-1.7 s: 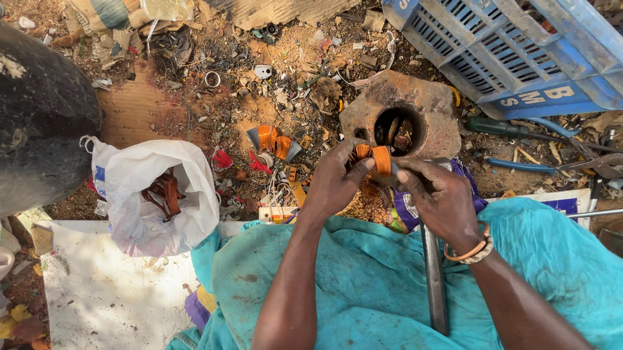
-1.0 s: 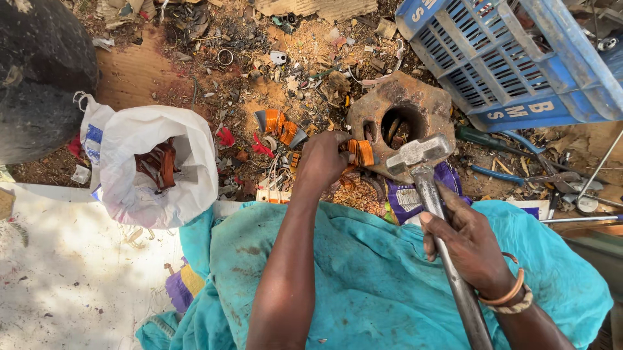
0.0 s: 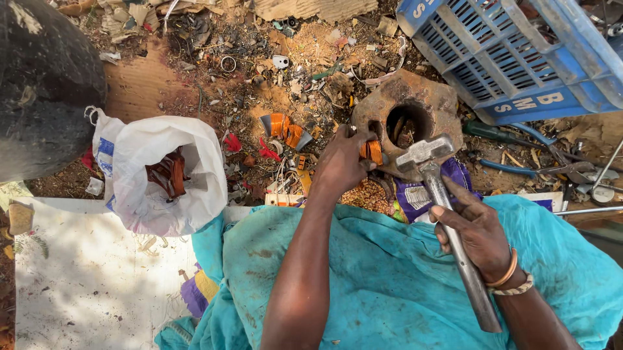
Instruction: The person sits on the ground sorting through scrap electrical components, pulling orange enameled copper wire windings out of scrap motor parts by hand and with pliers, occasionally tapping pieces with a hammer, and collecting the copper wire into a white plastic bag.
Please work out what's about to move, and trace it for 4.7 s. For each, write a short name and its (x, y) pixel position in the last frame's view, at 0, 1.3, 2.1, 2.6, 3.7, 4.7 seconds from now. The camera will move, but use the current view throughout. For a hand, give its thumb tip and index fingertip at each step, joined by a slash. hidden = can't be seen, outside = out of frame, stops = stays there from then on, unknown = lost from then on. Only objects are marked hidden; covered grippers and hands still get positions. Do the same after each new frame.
orange copper wire coil: (371, 152) (315, 124) (341, 119) (379, 152) (408, 157) (393, 162)
left hand: (372, 166)/(371, 134) (309, 116)/(301, 102) (341, 117)/(333, 103) (383, 150)/(386, 131) (420, 167)/(410, 142) (394, 180)/(392, 151)
right hand: (439, 212)/(441, 181) (387, 171)/(387, 157) unknown

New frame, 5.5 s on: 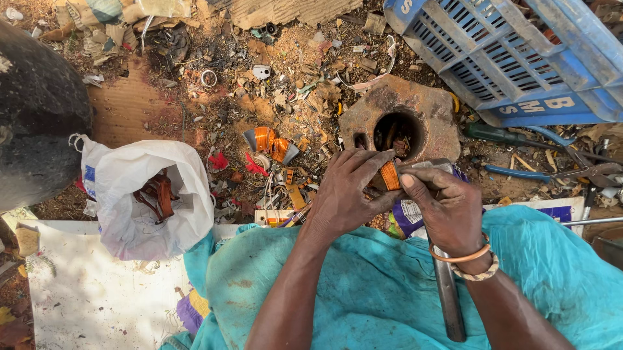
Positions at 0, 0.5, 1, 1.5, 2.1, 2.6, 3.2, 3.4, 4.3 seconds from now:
orange copper wire coil: (387, 175) (387, 177) (389, 181) (391, 193) (402, 184) (405, 189) (417, 190) (403, 184) (406, 179)
dark grey ferrite core piece: hidden hidden hidden hidden (403, 173) (409, 173) (416, 174) (404, 170) hidden
left hand: (397, 199)/(388, 152) (398, 196)/(382, 155) (401, 190)/(398, 161) (392, 180)/(393, 167) (397, 181)/(394, 173) (396, 180)/(393, 174) (406, 183)/(402, 176) (395, 179)/(392, 170) (395, 180)/(394, 168)
right hand: (404, 182)/(402, 172) (405, 179)/(407, 172) (410, 181)/(410, 167) (403, 190)/(406, 174) (415, 176)/(416, 166) (420, 174)/(422, 165) (436, 169)/(434, 165) (420, 173)/(423, 162) (410, 185)/(410, 167)

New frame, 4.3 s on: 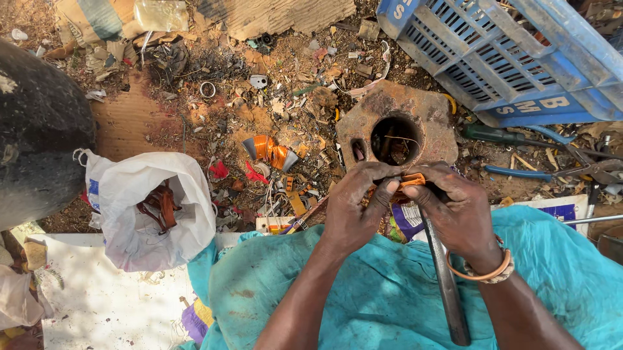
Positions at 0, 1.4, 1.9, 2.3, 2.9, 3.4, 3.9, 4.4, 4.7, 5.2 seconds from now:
orange copper wire coil: (404, 183) (334, 155) (351, 169) (364, 180) (387, 177) (388, 189) (397, 179) (394, 178) (394, 178) (379, 172)
left hand: (393, 184)/(391, 173) (330, 138)/(312, 116) (327, 153)/(319, 120) (341, 159)/(325, 122) (385, 218)/(387, 163) (382, 188)/(387, 174) (382, 187)/(385, 161) (375, 206)/(381, 160) (385, 203)/(386, 163) (376, 187)/(372, 159)
right hand: (408, 189)/(408, 171) (362, 189)/(356, 99) (376, 209)/(414, 146) (410, 192)/(408, 178) (452, 183)/(436, 184) (383, 232)/(402, 176) (420, 184)/(423, 173) (420, 179)/(426, 168) (419, 182)/(423, 169) (411, 190)/(407, 174)

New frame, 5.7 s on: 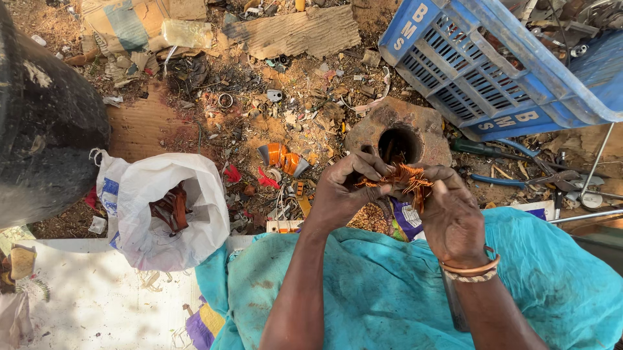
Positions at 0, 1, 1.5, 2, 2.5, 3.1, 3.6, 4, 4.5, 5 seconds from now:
orange copper wire coil: (402, 180) (405, 194) (391, 198) (407, 193) (401, 187) (156, 194) (168, 212) stops
orange copper wire coil: (283, 158) (283, 158) (283, 158) (283, 158) (283, 158) (283, 158) (273, 151) (266, 147) (387, 197) (395, 197)
left hand: (389, 189)/(377, 180) (396, 213)/(405, 178) (402, 223)/(399, 185) (387, 194)/(399, 182) (410, 212)/(408, 165) (167, 196)/(146, 183) (297, 163)/(303, 152) (282, 155)/(285, 145) (369, 180)/(373, 159) (384, 174)/(386, 166)
right hand: (436, 186)/(429, 171) (417, 211)/(427, 187) (403, 224)/(408, 195) (419, 206)/(438, 197) (426, 190)/(435, 180) (441, 240)/(439, 229) (448, 232)/(443, 222) (440, 231)/(435, 222) (413, 218)/(419, 185) (404, 206)/(392, 195)

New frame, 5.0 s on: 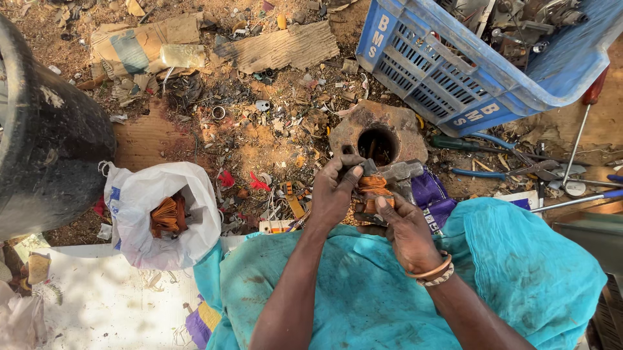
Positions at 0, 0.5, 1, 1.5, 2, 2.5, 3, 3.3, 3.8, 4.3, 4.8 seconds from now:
steel hammer: (407, 190) (407, 190) (407, 190) (419, 227) (398, 230) (387, 235) (414, 230) (378, 242) stops
orange copper wire coil: (375, 192) (375, 194) (351, 171) (348, 172) (351, 174) (351, 172) (334, 155) (333, 154) (355, 158) (367, 177) (376, 187)
small dark ferrite shard: hidden hidden hidden hidden hidden hidden (373, 170) (351, 144) (286, 66) hidden hidden
left hand: (362, 171)/(365, 163) (375, 174)/(372, 170) (355, 181)/(351, 169) (341, 185)/(338, 166) (345, 186)/(339, 165) (345, 184)/(339, 163) (343, 157)/(329, 147) (338, 150)/(329, 143) (362, 156)/(357, 141) (371, 168)/(375, 158) (383, 178)/(381, 168)
right hand: (382, 199)/(373, 190) (386, 179)/(385, 169) (409, 189)/(423, 174) (413, 221)/(405, 202) (396, 232)/(405, 188) (407, 231)/(417, 189) (438, 218)/(434, 200) (387, 183)/(387, 164) (341, 121)/(357, 93) (418, 165)/(414, 156) (395, 181)/(397, 166)

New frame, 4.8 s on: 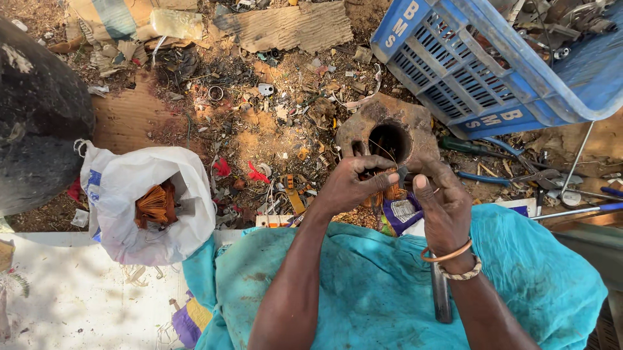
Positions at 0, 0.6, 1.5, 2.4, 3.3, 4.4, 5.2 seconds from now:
steel hammer: (439, 277) (439, 277) (426, 225) (432, 213) (439, 279) (439, 279) (427, 243)
orange copper wire coil: (387, 189) (388, 181) (361, 163) (359, 164) (393, 179) (390, 195) (353, 161)
left hand: (396, 180)/(392, 168) (389, 171)/(387, 162) (352, 154)/(348, 147) (351, 158)/(346, 152) (394, 178)/(387, 167) (395, 175)/(388, 168) (354, 182)/(352, 148)
right hand: (410, 184)/(412, 168) (410, 182)/(412, 174) (428, 212)/(425, 223) (418, 204)/(425, 200) (400, 199)/(411, 178) (401, 189)/(404, 178) (410, 225)/(407, 226)

